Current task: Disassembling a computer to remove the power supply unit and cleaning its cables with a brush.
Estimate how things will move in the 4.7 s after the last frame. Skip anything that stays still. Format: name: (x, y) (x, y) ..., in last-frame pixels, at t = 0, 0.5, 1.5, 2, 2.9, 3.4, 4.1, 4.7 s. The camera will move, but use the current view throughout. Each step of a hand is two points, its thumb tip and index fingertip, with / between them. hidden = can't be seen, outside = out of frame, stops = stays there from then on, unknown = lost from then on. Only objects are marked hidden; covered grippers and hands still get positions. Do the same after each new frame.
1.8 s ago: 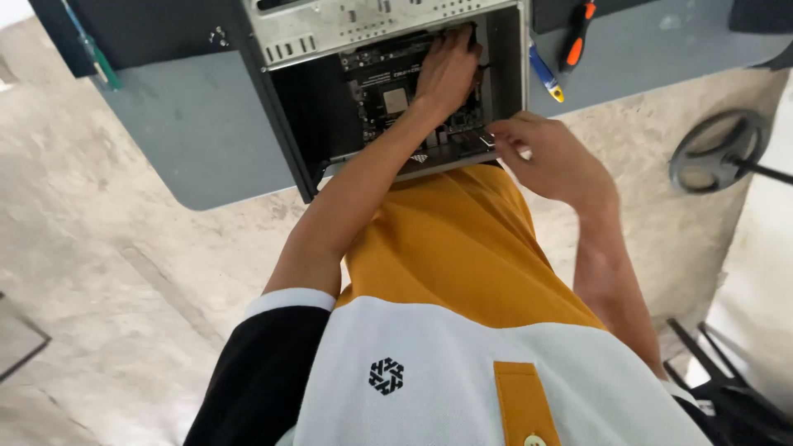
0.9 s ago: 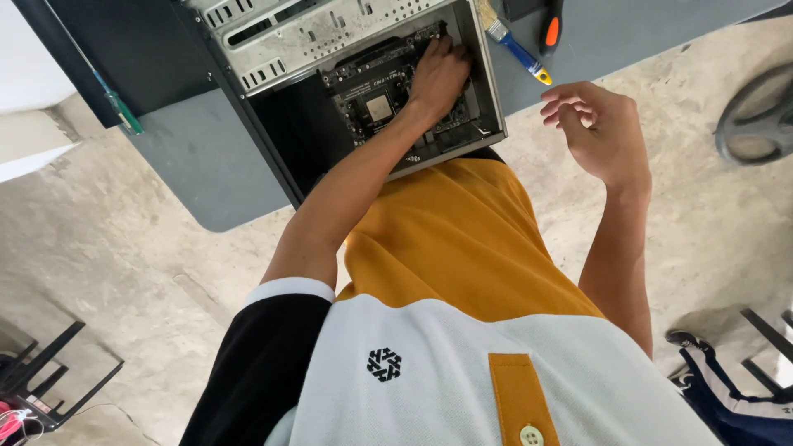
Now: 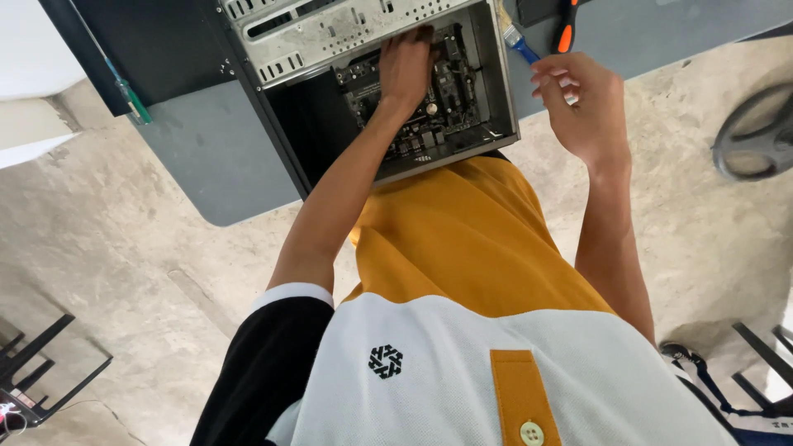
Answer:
left hand: (434, 50)/(431, 33) (441, 48)/(436, 37) (450, 58)/(451, 35) (442, 70)/(464, 55) (465, 90)/(480, 57) (373, 86)/(346, 62) (370, 110)/(368, 123) (371, 97)/(366, 100)
right hand: (551, 78)/(533, 73) (533, 76)/(515, 70) (554, 30)/(527, 23) (591, 60)/(570, 47) (601, 64)/(580, 51) (603, 79)/(578, 55) (445, 79)/(460, 87) (454, 69)/(477, 54)

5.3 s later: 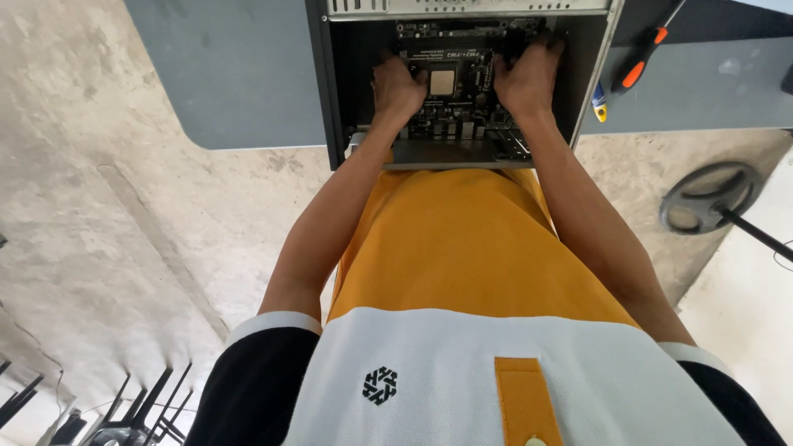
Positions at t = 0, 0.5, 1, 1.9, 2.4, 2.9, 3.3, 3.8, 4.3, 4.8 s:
black motherboard: (462, 81) (460, 87) (461, 85) (465, 88) (471, 87) (472, 82) (478, 84) (475, 81) (477, 78) (486, 77)
left hand: (425, 72)/(395, 57) (495, 139)/(465, 124) (480, 182)/(483, 144) (476, 179)/(467, 172) (478, 182)/(470, 170) (477, 179)/(475, 146) (481, 173)/(467, 171) (505, 182)/(500, 137) (431, 92)/(417, 105) (447, 81)/(424, 105)
right hand: (497, 54)/(537, 37) (487, 54)/(549, 27) (494, 46)/(537, 28) (434, 53)/(485, 19) (385, 63)/(420, 28) (394, 45)/(445, 43) (400, 54)/(443, 20) (410, 48)/(447, 12) (517, 121)/(527, 123) (522, 110)/(541, 96)

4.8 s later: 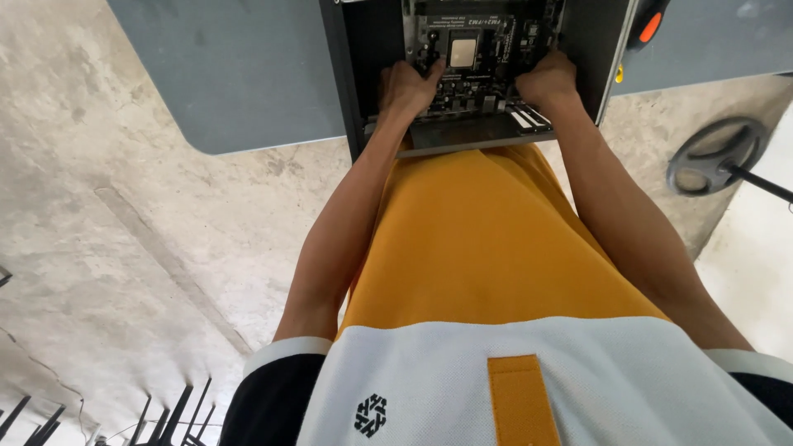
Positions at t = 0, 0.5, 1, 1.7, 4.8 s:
black motherboard: (483, 52) (476, 55) (480, 55) (477, 60) (467, 66)
right hand: (522, 83)/(540, 67) (540, 81)/(544, 78) (533, 83)/(539, 79) (507, 98)/(525, 92) (697, 111)/(678, 106)

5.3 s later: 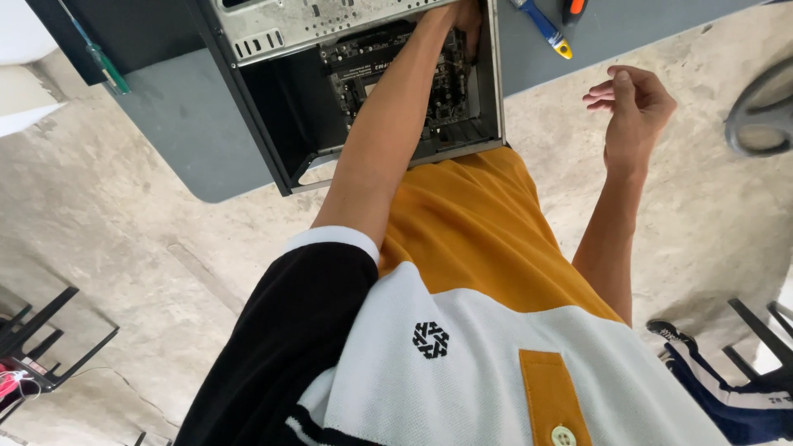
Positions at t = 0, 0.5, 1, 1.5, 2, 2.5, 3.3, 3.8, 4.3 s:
right hand: (622, 72)/(604, 72) (623, 65)/(605, 65) (627, 56)/(608, 55) (635, 47)/(614, 43) (637, 49)/(615, 48) (629, 45)/(608, 43) (480, 71)/(468, 72) (448, 43)/(449, 11) (458, 31)/(453, 35)

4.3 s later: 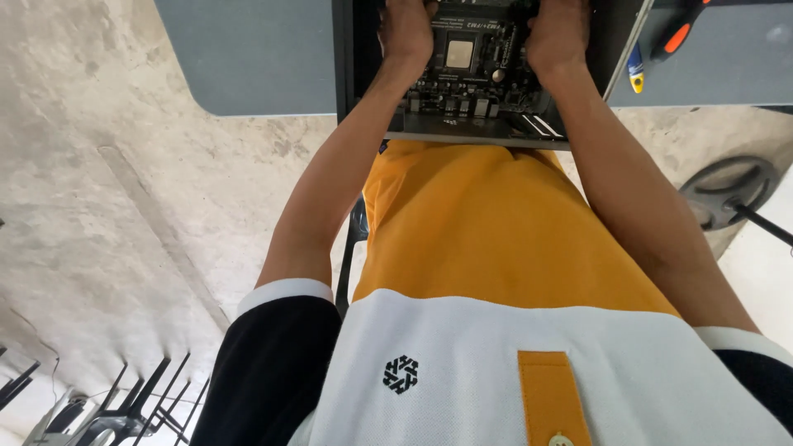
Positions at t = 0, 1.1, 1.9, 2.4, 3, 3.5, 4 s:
black motherboard: (478, 56) (483, 71) (498, 56) (499, 52) (496, 51) (495, 49) (500, 44)
right hand: (542, 26)/(537, 28) (547, 43)/(550, 58) (537, 98)/(530, 104) (523, 107)/(531, 108) (473, 1)/outside outside outside

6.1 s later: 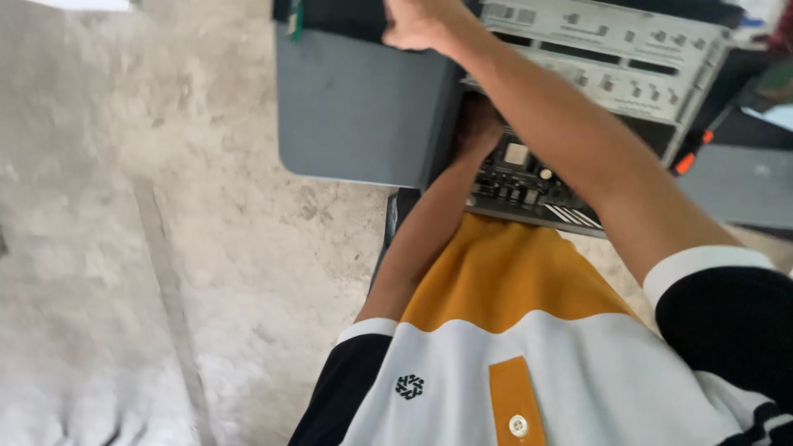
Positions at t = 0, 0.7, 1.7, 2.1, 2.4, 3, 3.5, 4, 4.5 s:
orange and black screwdriver: (699, 146) (699, 146) (705, 163) outside outside outside (789, 188) (671, 150) (563, 120)
small screw: hidden (618, 192) (583, 139) (620, 150) (640, 172) (641, 158) (628, 148) (579, 149) hidden
left hand: (498, 115)/(490, 109) (612, 190)/(610, 184) (576, 143)/(578, 141) (617, 153)/(620, 144) (639, 160)/(650, 152) (629, 161)/(642, 151) (604, 144)/(613, 133) (497, 128)/(486, 134) (502, 116)/(488, 114)
right hand: (384, 34)/(395, 32) (619, 197)/(628, 191) (704, 184)/(712, 175) outside outside outside outside (693, 148)/(723, 143) (558, 124)/(572, 108)

